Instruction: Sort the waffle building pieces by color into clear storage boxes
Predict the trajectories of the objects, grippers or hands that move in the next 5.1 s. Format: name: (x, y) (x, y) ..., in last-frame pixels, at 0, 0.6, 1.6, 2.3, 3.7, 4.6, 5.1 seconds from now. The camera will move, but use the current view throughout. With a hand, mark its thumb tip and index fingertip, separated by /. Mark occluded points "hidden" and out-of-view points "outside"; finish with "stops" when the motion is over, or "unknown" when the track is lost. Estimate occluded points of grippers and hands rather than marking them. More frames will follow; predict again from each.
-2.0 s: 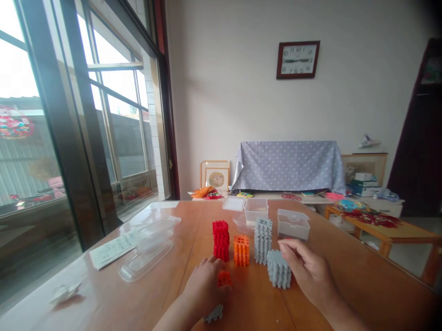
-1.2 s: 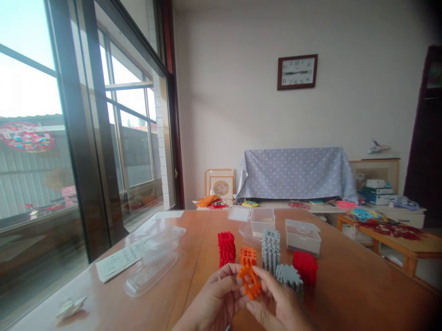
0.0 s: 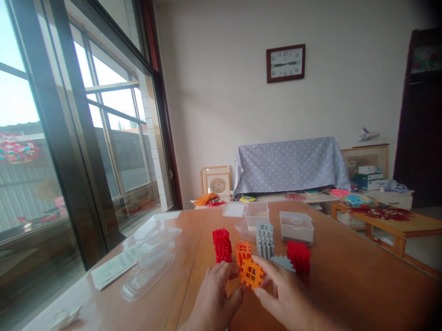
orange waffle piece: (251, 273) (238, 254) (241, 245) stops
gray waffle piece: hidden hidden hidden hidden (288, 250) (283, 262) (283, 262)
left hand: (242, 288)/(242, 279) (235, 269)/(235, 264) (238, 252)/(241, 250) unknown
right hand: (263, 290)/(251, 258) (273, 264)/(270, 240) (286, 257)/(281, 236) (268, 277)/(269, 288) (294, 260)/(286, 247) (296, 256)/(299, 268) (287, 253)/(295, 275)

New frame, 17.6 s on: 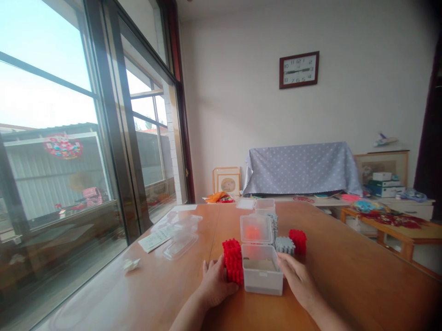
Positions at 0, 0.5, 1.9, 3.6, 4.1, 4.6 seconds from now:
small bunch of red waffle pieces: hidden hidden (267, 252) hidden (270, 265) hidden
left hand: (236, 291)/(233, 262) (228, 271)/(218, 244) (264, 260)/(270, 251) unknown
right hand: (279, 260)/(274, 255) (289, 254)/(280, 259) (297, 255)/(286, 262) (294, 255)/(286, 264) stops

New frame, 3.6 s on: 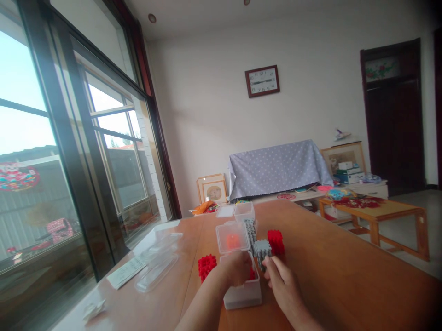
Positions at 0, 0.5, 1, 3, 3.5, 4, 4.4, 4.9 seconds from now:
right hand: (268, 260)/(263, 270) (267, 260)/(263, 269) (267, 260)/(263, 270) (266, 261)/(264, 271) (267, 261)/(263, 270) (267, 261)/(264, 272) (268, 262)/(264, 270) (248, 259)/(247, 259)

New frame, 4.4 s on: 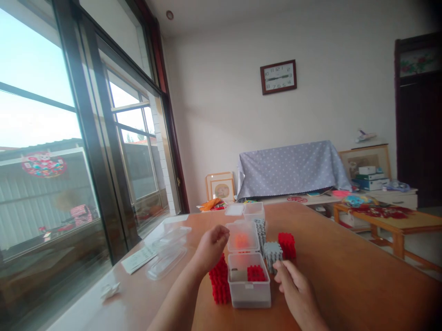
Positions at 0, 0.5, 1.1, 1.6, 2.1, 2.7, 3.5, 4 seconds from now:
red waffle piece: hidden hidden (214, 259) (216, 255) (240, 268) (239, 274) (235, 276) (232, 279)
left hand: (228, 236)/(229, 237) (196, 248)/(202, 252) (207, 250)/(208, 262) (207, 250)/(209, 262) stops
right hand: (279, 265)/(274, 272) (258, 259)/(257, 259) (215, 272)/(221, 257) (219, 265)/(222, 257) (250, 277)/(247, 265) (244, 283)/(246, 280) (243, 277)/(245, 285) (219, 268)/(219, 255)

